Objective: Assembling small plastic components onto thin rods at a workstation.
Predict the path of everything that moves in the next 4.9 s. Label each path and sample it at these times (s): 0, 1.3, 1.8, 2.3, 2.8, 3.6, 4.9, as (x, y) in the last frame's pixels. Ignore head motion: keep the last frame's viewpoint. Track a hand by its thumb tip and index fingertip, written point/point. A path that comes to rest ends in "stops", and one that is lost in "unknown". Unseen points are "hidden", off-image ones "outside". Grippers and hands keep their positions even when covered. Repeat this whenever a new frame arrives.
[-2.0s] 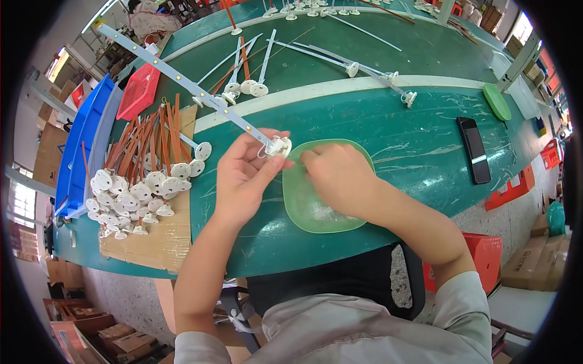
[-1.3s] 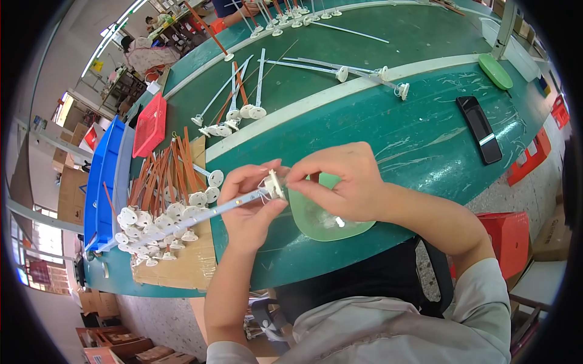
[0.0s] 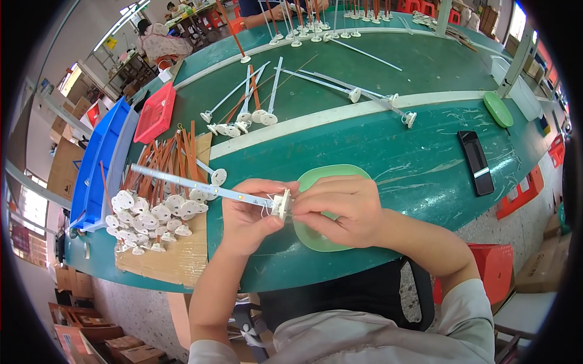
LED strip rod with white round base: (214, 190) (211, 146) (116, 196) hidden hidden hidden hidden
LED strip rod with white round base: (236, 88) (236, 88) (236, 88) (236, 88) (236, 89) (210, 87) (239, 123)
left hand: (281, 223)/(278, 182) (296, 194)/(294, 166) (110, 203)/(111, 203) (97, 178)/(84, 176) (211, 118)/(212, 113) (209, 107)/(200, 103) (290, 197)/(298, 170)
right hand: (304, 217)/(298, 210) (313, 195)/(311, 193) (303, 211)/(303, 207) (301, 217)/(302, 214) (299, 229)/(301, 225) (296, 229)/(302, 226) (312, 186)/(304, 184)

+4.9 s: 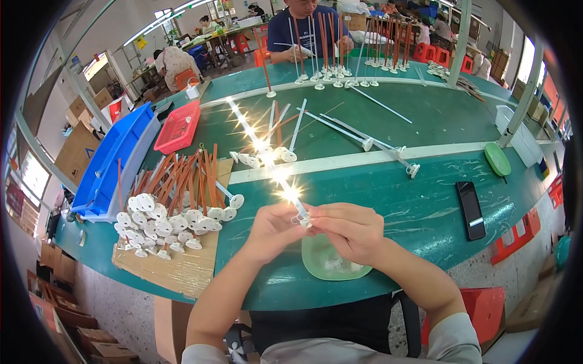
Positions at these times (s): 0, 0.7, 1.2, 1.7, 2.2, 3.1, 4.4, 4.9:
LED strip rod with white round base: (267, 157) (270, 157) (263, 160) (264, 162) (266, 163) (256, 158) (247, 201) (158, 119)
right hand: (324, 222)/(318, 219) (322, 218)/(318, 203) (332, 209)/(325, 203) (326, 228)/(324, 223) (324, 229)/(320, 223) (325, 209)/(326, 203) (324, 230)/(321, 226) (326, 218)/(328, 211)

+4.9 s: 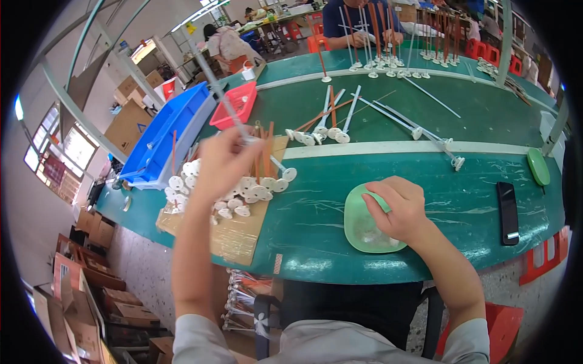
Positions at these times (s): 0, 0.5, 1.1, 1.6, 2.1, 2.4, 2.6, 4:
LED strip rod with white round base: (319, 117) (319, 117) (319, 117) (320, 110) (339, 85) (380, 108) (364, 124) (322, 126)
left hand: (261, 146)/(253, 139) (183, 161)/(172, 162) (288, 130)/(289, 122) (284, 132)/(291, 124) (307, 132)/(303, 124) (355, 182)/(360, 167) (352, 197)/(360, 185) (352, 204)/(349, 182)
right hand: (370, 195)/(372, 188) (360, 212)/(361, 210) (356, 222)/(356, 220) (351, 225)/(352, 224) (359, 209)/(359, 206) (368, 191)/(373, 184) (366, 198)/(368, 191) (368, 199)/(372, 193)

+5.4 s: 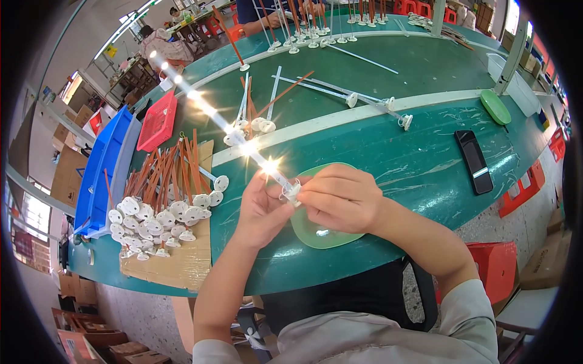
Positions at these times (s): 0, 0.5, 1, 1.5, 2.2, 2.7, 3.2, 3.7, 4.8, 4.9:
LED strip rod with white round base: (226, 127) (231, 115) (193, 121) (212, 116) (188, 172) (218, 197) (208, 193) (218, 197) (197, 162) (190, 149)
left hand: (289, 210)/(278, 168) (291, 204)/(281, 177) (271, 176)/(249, 149) (292, 190)/(270, 153) (285, 212)/(261, 165) (281, 223)/(262, 182) (277, 215)/(259, 177) (287, 210)/(269, 178) (303, 189)/(288, 165) (297, 194)/(282, 161)
right hand: (313, 193)/(305, 192) (315, 196)/(305, 191) (324, 190)/(321, 183) (330, 208)/(322, 203) (307, 199)/(303, 198) (301, 210)/(299, 206) (300, 211)/(295, 205) (304, 202)/(306, 199) (311, 189)/(311, 184) (309, 194)/(311, 188)

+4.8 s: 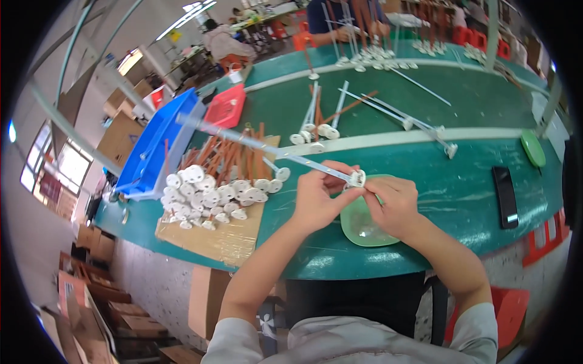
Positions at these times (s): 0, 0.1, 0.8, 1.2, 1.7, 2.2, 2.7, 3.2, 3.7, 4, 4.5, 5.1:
LED strip rod with white round base: (271, 149) (268, 137) (186, 160) hidden hidden hidden hidden hidden hidden hidden hidden hidden
LED strip rod with white round base: (317, 116) (317, 116) (317, 116) (317, 116) (334, 115) (337, 134) (332, 136) (321, 129) (327, 129) (331, 123) (322, 147) (336, 134)
left hand: (357, 191)/(349, 168) (352, 193)/(344, 164) (181, 169)/(167, 163) (276, 135)/(263, 132) (330, 148)/(326, 150) (346, 195)/(354, 182) (343, 192)/(350, 180) (337, 185)/(343, 182) (319, 167)/(323, 172) (333, 178)/(338, 174) (333, 193)/(335, 189) (327, 175)/(345, 166)
right hand: (364, 192)/(366, 187) (362, 195)/(365, 190) (370, 198)/(369, 201) (369, 214)/(375, 214) (356, 206)/(369, 200) (361, 198)/(360, 190) (361, 194)/(357, 186) (360, 196)/(358, 189) (361, 196)/(358, 190) (362, 193)/(360, 187) (359, 199)/(357, 193) (365, 185)/(364, 178)

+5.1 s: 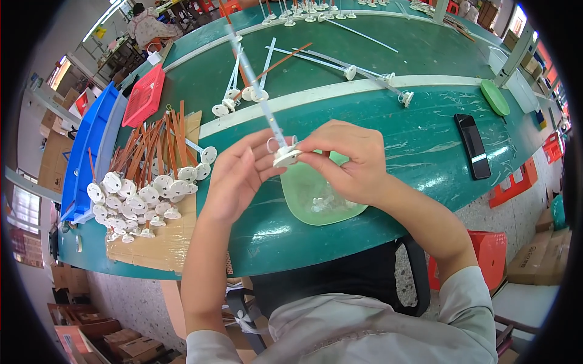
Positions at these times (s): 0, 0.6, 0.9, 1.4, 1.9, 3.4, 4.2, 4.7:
LED strip rod with white round base: (260, 94) (193, 96) (196, 100) (170, 127) (199, 188) (189, 187) (205, 166) (184, 151)
left hand: (255, 148)/(276, 131) (273, 160)/(264, 131) (285, 165)/(274, 136) (269, 170)/(245, 129) (273, 189)/(228, 138) (283, 184)/(255, 150) (276, 179)/(248, 138) (293, 167)/(265, 119)
right hand: (306, 152)/(303, 143) (315, 182)/(313, 174) (321, 184)/(318, 184) (296, 164)/(294, 156) (294, 179)/(299, 169) (299, 170)/(302, 165) (293, 176)/(293, 170) (298, 165)/(294, 160)

